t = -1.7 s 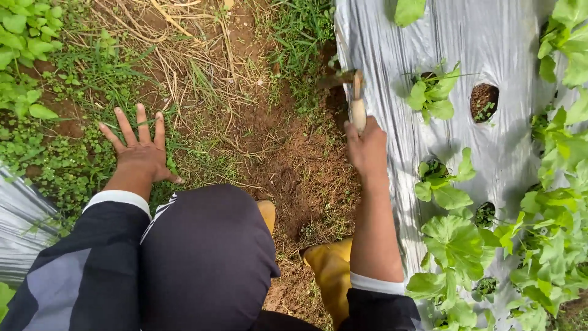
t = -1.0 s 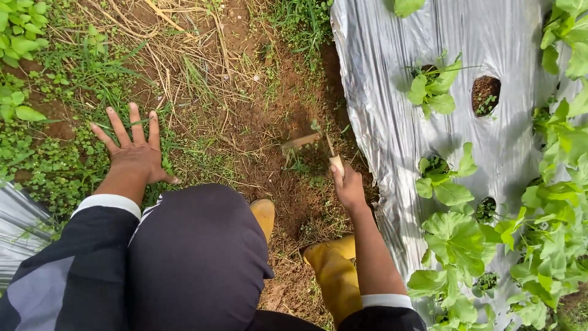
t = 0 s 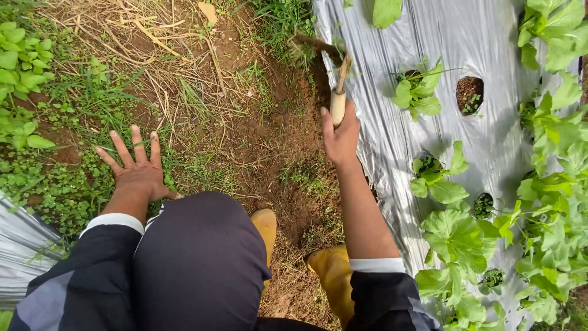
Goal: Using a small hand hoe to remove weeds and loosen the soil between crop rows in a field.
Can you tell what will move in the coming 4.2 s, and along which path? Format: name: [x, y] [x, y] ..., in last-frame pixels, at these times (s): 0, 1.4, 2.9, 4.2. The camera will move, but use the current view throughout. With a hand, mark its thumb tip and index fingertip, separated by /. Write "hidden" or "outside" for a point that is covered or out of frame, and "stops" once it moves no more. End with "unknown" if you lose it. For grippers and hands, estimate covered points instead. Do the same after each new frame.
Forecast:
small hand hoe with pale handle: [338, 95] [325, 86] [331, 82] [327, 138]
right hand: [322, 111]/[330, 114] [318, 109]/[325, 110] [325, 104]/[331, 108] [323, 152]/[327, 158]

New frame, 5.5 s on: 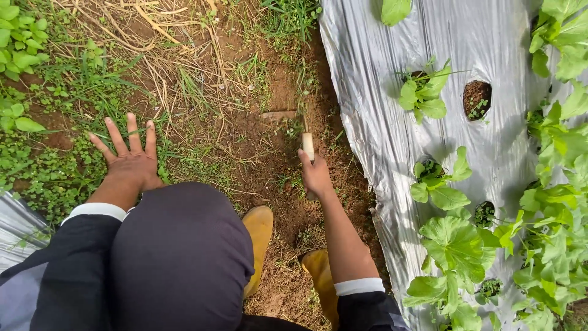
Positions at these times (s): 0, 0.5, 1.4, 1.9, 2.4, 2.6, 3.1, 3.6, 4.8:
small hand hoe with pale handle: [307, 136] [321, 97] [315, 174] [363, 233] [332, 161] [361, 233] outside outside outside
left hand: [171, 192]/[150, 125] [171, 191]/[149, 124] [172, 196]/[149, 124] [173, 165]/[154, 119] [164, 167]/[150, 121] [156, 133]/[148, 118] [221, 144]/[208, 105] outside outside
right hand: [299, 151]/[301, 163] [316, 114]/[320, 126] [314, 189]/[320, 193] [369, 254]/[377, 255] [334, 179]/[337, 185] [361, 242]/[367, 248] outside outside outside

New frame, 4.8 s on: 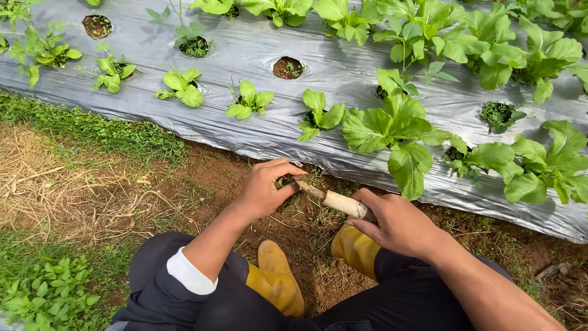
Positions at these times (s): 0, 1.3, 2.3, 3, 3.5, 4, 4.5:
small hand hoe with pale handle: [331, 199] [325, 202] [345, 177] [333, 189] [363, 167] [328, 200] [326, 204]
left hand: [298, 181]/[303, 173] [297, 190]/[298, 189] [301, 179]/[291, 189] [295, 176]/[298, 173] [285, 207]/[297, 183] [299, 182]/[311, 182] [299, 183]/[311, 184]
right hand: [354, 220]/[352, 205] [347, 221]/[347, 205] [362, 203]/[365, 193] [358, 211]/[357, 196] [377, 194]/[384, 183] [351, 219]/[347, 205] [351, 223]/[347, 207]

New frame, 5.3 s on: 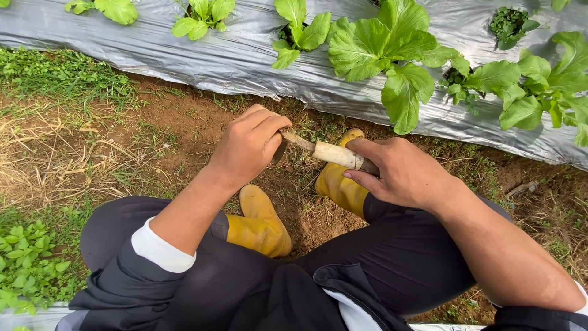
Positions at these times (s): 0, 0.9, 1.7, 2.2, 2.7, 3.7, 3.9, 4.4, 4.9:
small hand hoe with pale handle: [320, 150] [336, 130] outside [22, 54] [176, 150] [160, 172] [192, 164] [185, 174] [203, 178]
left hand: [279, 127]/[289, 123] [246, 116]/[256, 107] [178, 229]/[135, 221] [190, 244]/[143, 225] [184, 240]/[144, 219] [138, 243]/[125, 240] [144, 260]/[145, 261] [167, 252]/[174, 259] [200, 245]/[212, 246]
right hand: [351, 173]/[345, 153] [367, 158]/[367, 138] [449, 71]/[454, 109] [42, 65]/[60, 61] [175, 151]/[188, 144] [165, 170]/[164, 165] [188, 158]/[184, 151] [184, 164]/[185, 160] [201, 167]/[200, 161]

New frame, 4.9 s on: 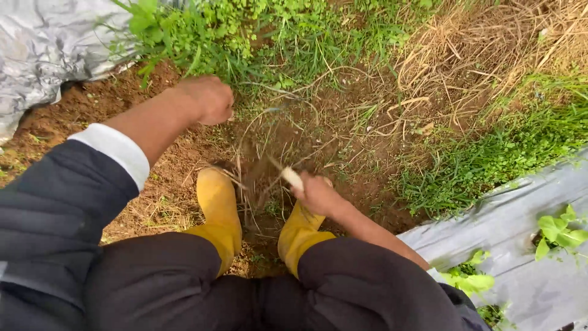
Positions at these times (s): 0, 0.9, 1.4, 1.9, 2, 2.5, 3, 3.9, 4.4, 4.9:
small hand hoe with pale handle: [286, 172] [325, 163] [326, 163] [286, 179] [316, 155] [295, 158] [376, 126] [321, 119] [308, 114] [312, 119]
left hand: [227, 115]/[214, 123] [212, 117]/[207, 111] [211, 117]/[208, 110] [219, 120]/[210, 109] [219, 120]/[207, 112] [213, 115]/[208, 110] [212, 115]/[207, 111] [161, 118]/[140, 130] [142, 141]/[135, 137] [182, 150]/[181, 140]
right hand: [294, 186]/[301, 185] [328, 187]/[334, 179] [325, 189]/[331, 184] [296, 192]/[300, 187] [304, 183]/[311, 179] [301, 179]/[308, 173] [335, 143]/[340, 139] [310, 150]/[313, 142] [300, 152]/[303, 145] [283, 150]/[290, 142]

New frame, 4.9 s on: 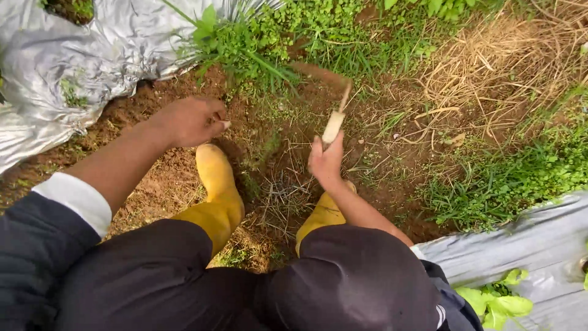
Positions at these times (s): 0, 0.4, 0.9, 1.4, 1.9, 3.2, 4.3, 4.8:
small hand hoe with pale handle: [338, 115] [316, 106] [343, 85] [276, 90] [291, 57] [274, 74] [296, 83] [316, 79]
left hand: [221, 125]/[221, 118] [217, 126]/[213, 121] [212, 131]/[209, 125] [204, 134]/[200, 127] [210, 136]/[208, 127] [207, 138]/[205, 130] [205, 139]/[203, 131] [210, 145]/[207, 139]
right hand: [309, 142]/[316, 135] [312, 143]/[317, 136] [315, 114]/[321, 104] [293, 118]/[296, 109] [298, 95]/[302, 83] [285, 99]/[291, 92] [295, 110]/[299, 109] [301, 113]/[308, 105]

